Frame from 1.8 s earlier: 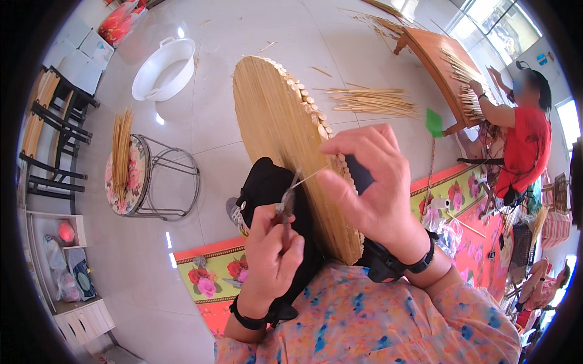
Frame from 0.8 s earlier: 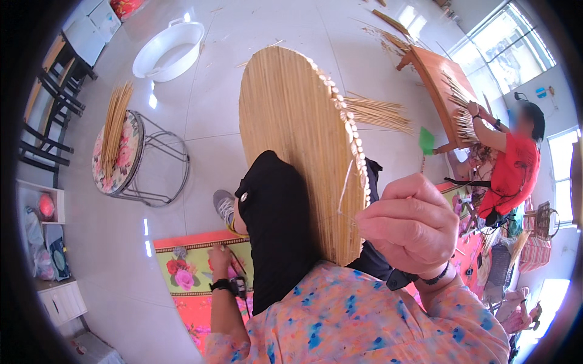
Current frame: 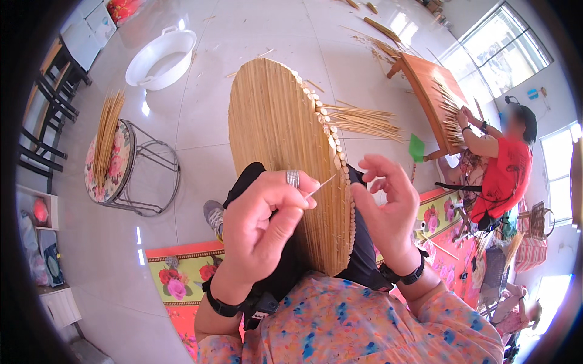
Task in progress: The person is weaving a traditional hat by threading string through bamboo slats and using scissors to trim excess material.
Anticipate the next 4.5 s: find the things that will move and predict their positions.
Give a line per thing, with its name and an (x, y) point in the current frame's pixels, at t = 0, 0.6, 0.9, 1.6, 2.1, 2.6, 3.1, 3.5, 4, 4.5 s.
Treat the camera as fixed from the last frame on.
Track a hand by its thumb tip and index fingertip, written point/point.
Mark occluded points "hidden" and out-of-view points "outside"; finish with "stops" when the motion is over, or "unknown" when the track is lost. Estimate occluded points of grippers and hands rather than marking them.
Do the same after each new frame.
round woven bamboo hat panel: (288, 155) (284, 152) (283, 151) (283, 150) (283, 150) (283, 150) (281, 152) (266, 152) (264, 167) (267, 163)
needle with white string: (310, 194) (307, 187) (312, 189) (314, 187) (314, 188) (313, 188) (303, 193) (259, 203) (226, 220) (229, 226)
left hand: (299, 204)/(302, 202) (289, 182)/(289, 181) (298, 198)/(297, 193) (296, 199)/(300, 195) (296, 201)/(300, 196) (296, 201)/(299, 197) (286, 214)/(288, 208) (243, 220)/(246, 211) (216, 234)/(217, 222) (218, 234)/(222, 222)
right hand: (351, 187)/(365, 163) (330, 191)/(344, 166) (332, 192)/(343, 162) (332, 195)/(341, 165) (331, 195)/(340, 164) (330, 195)/(340, 164) (318, 199)/(327, 168) (284, 215)/(291, 178) (267, 232)/(275, 184) (275, 232)/(278, 185)

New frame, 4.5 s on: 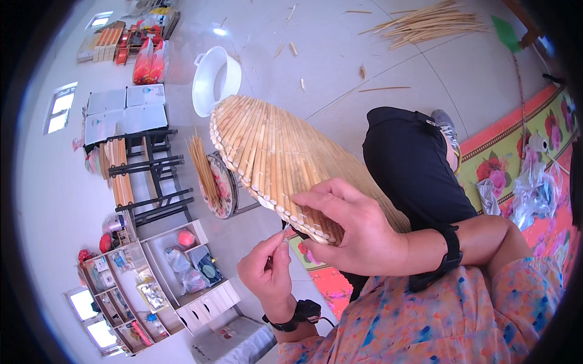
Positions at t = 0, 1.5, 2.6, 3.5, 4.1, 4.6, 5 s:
round woven bamboo hat panel: (299, 166) (285, 175) (293, 167) (293, 167) (283, 171) (285, 167) (286, 161)
needle with white string: (288, 232) (306, 214) (309, 206) (308, 207) (305, 212) (299, 217) (298, 217)
left hand: (279, 241)/(279, 232) (303, 227)/(298, 224) (308, 212)/(301, 215) (306, 212)/(299, 216) (298, 222)/(294, 220) (292, 228)/(290, 227) (291, 229)/(293, 222)
right hand: (315, 238)/(299, 198) (337, 217)/(315, 187) (352, 207)/(333, 172) (352, 209)/(333, 175) (335, 218)/(314, 187) (323, 230)/(303, 193) (326, 235)/(299, 191)

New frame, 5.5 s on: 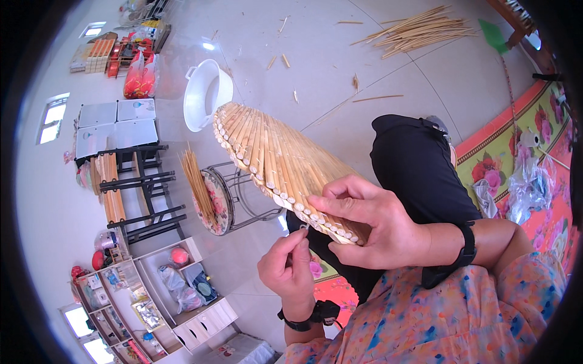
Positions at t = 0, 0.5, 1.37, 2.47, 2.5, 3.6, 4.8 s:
round woven bamboo hat panel: (293, 171) (295, 169) (294, 172) (268, 193) (268, 194) (291, 111) (339, 151)
needle with white string: (304, 227) (308, 226) (306, 227) hidden hidden hidden (390, 201)
left hand: (302, 236)/(301, 230) (303, 231)/(305, 225) (304, 232)/(299, 229) (259, 224)/(220, 199) (252, 221)/(213, 198) (270, 156)/(260, 159) (385, 213)/(386, 202)
right hand: (339, 240)/(312, 200) (338, 245)/(311, 198) (338, 240)/(311, 200) (326, 237)/(296, 209) (326, 237)/(293, 210) (303, 142)/(295, 119) (405, 187)/(411, 178)

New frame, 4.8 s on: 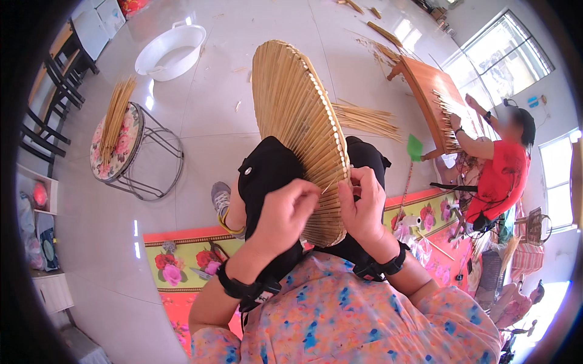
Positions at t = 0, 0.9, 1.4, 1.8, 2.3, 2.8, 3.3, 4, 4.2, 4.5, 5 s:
needle with white string: (325, 188) (312, 201) (298, 182) (306, 171) (325, 184) (322, 185) (337, 188) (323, 178) (294, 174) (315, 167) (325, 152)
left hand: (318, 197)/(320, 190) (307, 216)/(290, 221) (270, 190)/(273, 186) (301, 175)/(305, 162) (310, 183)/(318, 186) (314, 186)/(319, 177) (335, 197)/(329, 200) (313, 189)/(314, 174) (293, 174)/(296, 155) (301, 162)/(300, 156) (310, 162)/(311, 157)
right hand: (340, 181)/(348, 175) (321, 196)/(331, 189) (332, 188)/(344, 182) (334, 192)/(347, 180) (332, 193)/(344, 179) (336, 176)/(350, 173) (339, 181)/(355, 179) (341, 184)/(356, 182) (329, 205)/(345, 182) (332, 183)/(343, 167) (335, 169)/(346, 147)

